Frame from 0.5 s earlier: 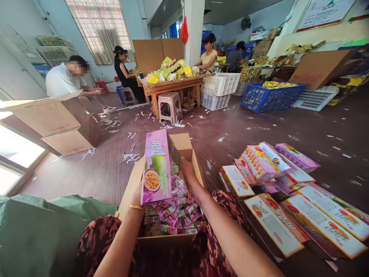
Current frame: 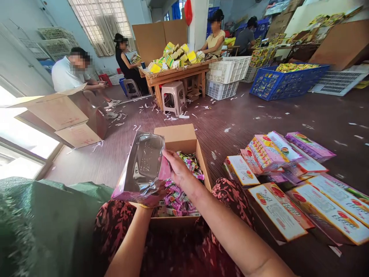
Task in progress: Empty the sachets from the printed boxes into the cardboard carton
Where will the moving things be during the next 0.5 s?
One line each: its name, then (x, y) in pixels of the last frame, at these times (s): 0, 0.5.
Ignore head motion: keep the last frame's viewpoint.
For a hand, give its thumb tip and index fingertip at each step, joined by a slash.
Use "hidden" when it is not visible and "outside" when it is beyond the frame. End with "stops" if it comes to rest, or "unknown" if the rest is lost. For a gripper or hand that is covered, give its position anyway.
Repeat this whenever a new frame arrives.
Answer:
pink passion fruit printed box: (142, 169) (140, 181)
right hand: (161, 149)/(163, 152) (138, 159)/(146, 139)

